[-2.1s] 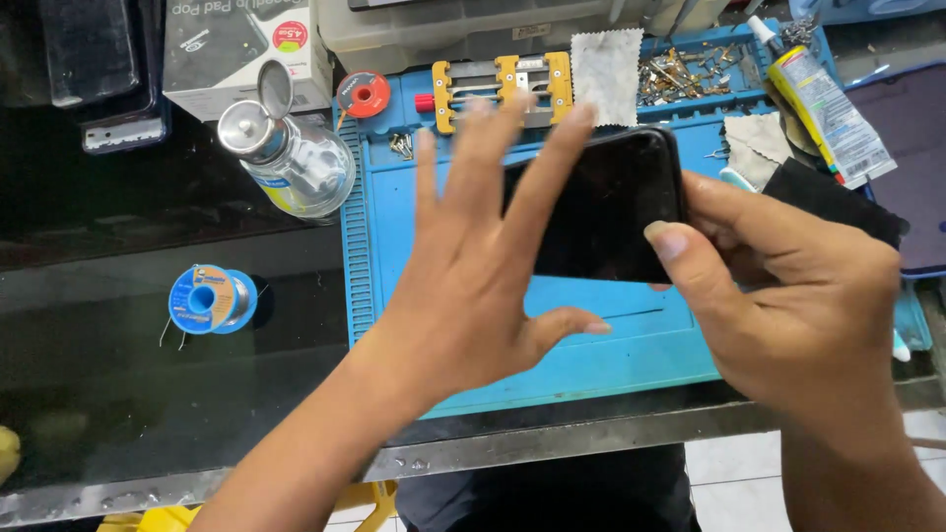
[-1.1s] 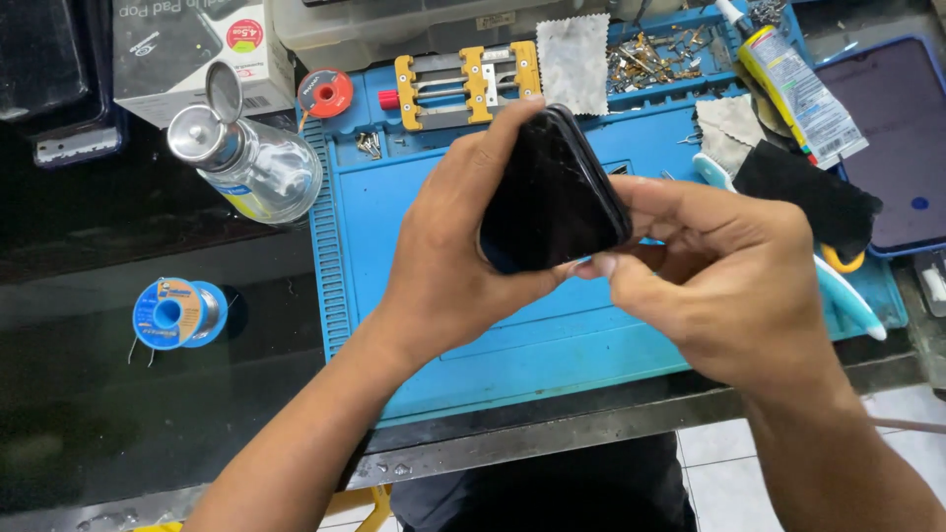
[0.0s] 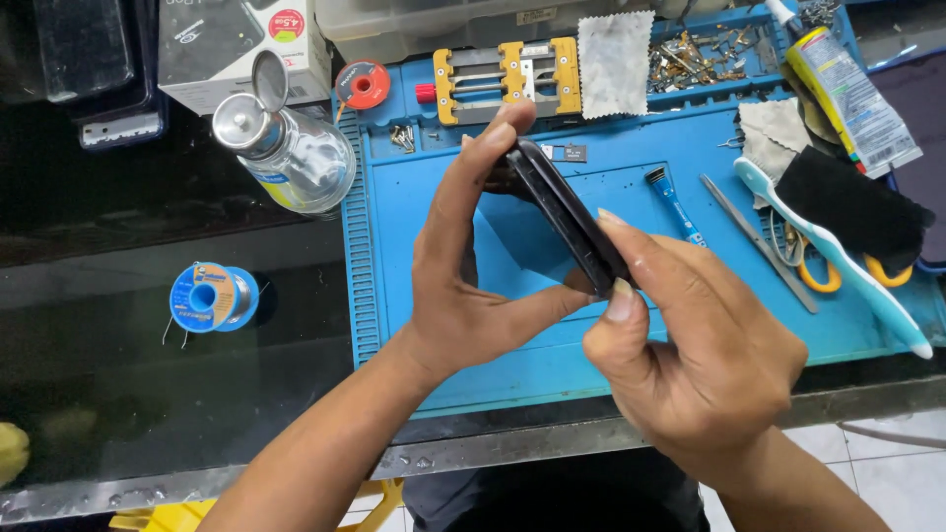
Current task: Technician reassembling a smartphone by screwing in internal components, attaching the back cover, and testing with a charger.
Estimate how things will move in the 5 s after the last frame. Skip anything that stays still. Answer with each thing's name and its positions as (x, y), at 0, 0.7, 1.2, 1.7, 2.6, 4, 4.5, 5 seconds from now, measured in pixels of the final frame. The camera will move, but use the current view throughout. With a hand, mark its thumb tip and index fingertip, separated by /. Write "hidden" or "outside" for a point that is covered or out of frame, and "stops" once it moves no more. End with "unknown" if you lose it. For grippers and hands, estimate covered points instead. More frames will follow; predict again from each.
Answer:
red and black Vivo smartphone: (559, 219) (512, 201) (523, 207) (510, 321) (531, 214) (515, 191) (593, 191) (573, 230)
left hand: (605, 278)/(506, 137) (475, 269)/(526, 107) (481, 219)/(519, 138) (555, 201)/(623, 311) (569, 256)/(549, 159) (543, 229)/(521, 120) (497, 235)/(505, 113) (467, 238)/(476, 193)
right hand: (632, 279)/(622, 228) (529, 360)/(579, 180) (551, 353)/(588, 191) (612, 359)/(582, 235) (654, 275)/(618, 210) (656, 296)/(657, 188) (696, 221)/(721, 176) (728, 273)/(723, 218)

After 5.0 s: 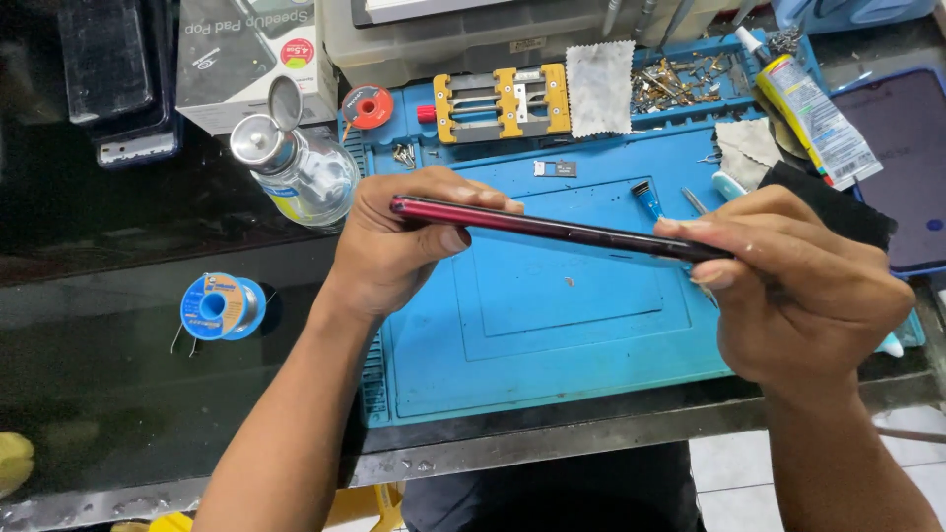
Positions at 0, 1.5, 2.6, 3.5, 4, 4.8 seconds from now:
red and black Vivo smartphone: (559, 233) (527, 182) (514, 189) (513, 189) (517, 198) (510, 222)
left hand: (463, 241)/(471, 200) (469, 190)/(480, 159) (477, 201)/(464, 179) (431, 184)/(430, 169) (388, 173)/(399, 160) (433, 191)/(418, 178)
right hand: (698, 269)/(693, 222) (569, 183)/(568, 146) (534, 215)/(538, 175) (565, 213)/(573, 186) (583, 254)/(589, 200) (586, 309)/(571, 226)

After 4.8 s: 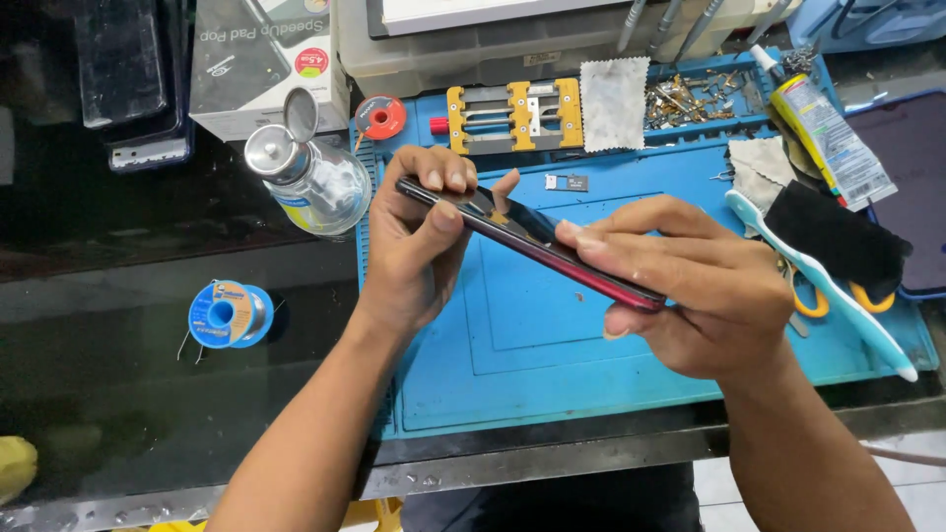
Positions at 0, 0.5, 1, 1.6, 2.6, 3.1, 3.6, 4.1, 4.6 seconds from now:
red and black Vivo smartphone: (528, 239) (536, 252) (516, 243) (543, 272) (485, 232) (495, 223) (522, 241) stops
white charging cable with strap: hidden hidden hidden hidden hidden hidden hidden (651, 387) outside
left hand: (451, 207)/(436, 193) (426, 195)/(445, 191) (429, 183)/(581, 188) (499, 187)/(605, 237) (449, 166)/(501, 164) (415, 161)/(541, 161) (458, 176)/(568, 180) (467, 185)/(583, 207) (453, 181)/(570, 191)
right hand: (604, 330)/(589, 245) (602, 307)/(607, 246) (585, 310)/(558, 281) (562, 347)/(570, 300) (830, 431)/(781, 448) unknown

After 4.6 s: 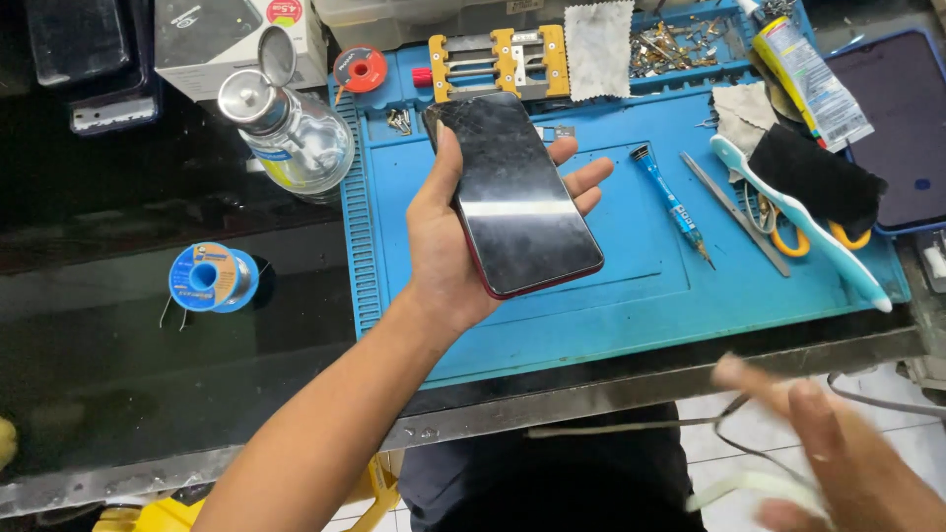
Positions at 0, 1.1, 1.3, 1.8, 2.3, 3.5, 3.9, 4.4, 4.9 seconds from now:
red and black Vivo smartphone: (513, 195) (494, 185) (482, 178) (482, 177) (493, 174) (551, 231) stops
white charging cable with strap: (732, 473) (603, 340) (600, 337) (599, 336) (595, 342) (580, 374) stops
left hand: (442, 127)/(560, 137) (420, 134)/(552, 131) (417, 138)/(544, 120) (423, 143)/(544, 126) (438, 130)/(550, 117) (550, 188)/(538, 175) (547, 200)/(499, 173) (543, 209)/(485, 184) (544, 212)/(481, 181)
right hand: (754, 509)/(785, 393) (575, 312)/(562, 303) (573, 309)/(560, 297) (575, 301)/(561, 292) (582, 306)/(567, 286) (639, 206)/(644, 202) stops

